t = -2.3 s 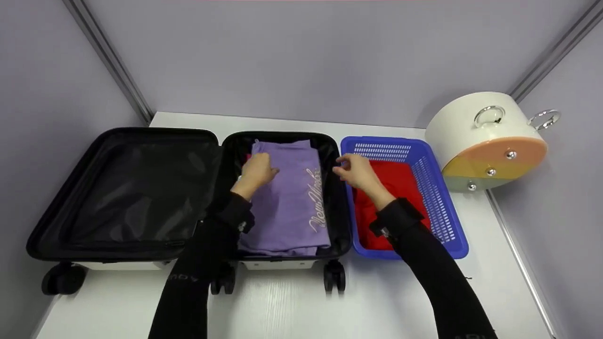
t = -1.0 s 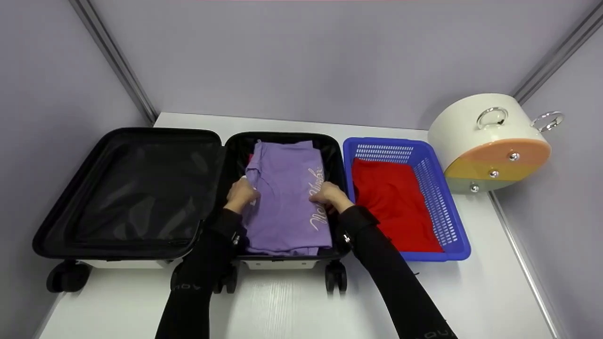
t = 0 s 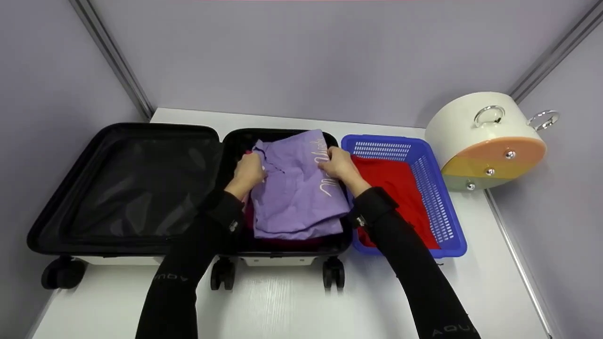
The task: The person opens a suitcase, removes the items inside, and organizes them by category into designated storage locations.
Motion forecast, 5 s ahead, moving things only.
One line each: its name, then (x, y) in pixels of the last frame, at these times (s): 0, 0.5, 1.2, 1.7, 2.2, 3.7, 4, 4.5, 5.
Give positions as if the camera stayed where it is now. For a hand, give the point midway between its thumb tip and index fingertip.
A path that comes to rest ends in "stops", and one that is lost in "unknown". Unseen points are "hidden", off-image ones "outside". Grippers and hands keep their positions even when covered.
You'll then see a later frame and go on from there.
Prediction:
purple shirt with lettering: (297, 186) (295, 194) (294, 194) (296, 194) (299, 192) (371, 191) (369, 195) (368, 195) hidden
left hand: (260, 172) (256, 184) (262, 196) (266, 191) (265, 180) (330, 173) (329, 183) (320, 197) unknown
right hand: (322, 162) (326, 179) (326, 181) (325, 181) (329, 174) (397, 168) (397, 178) (397, 183) unknown

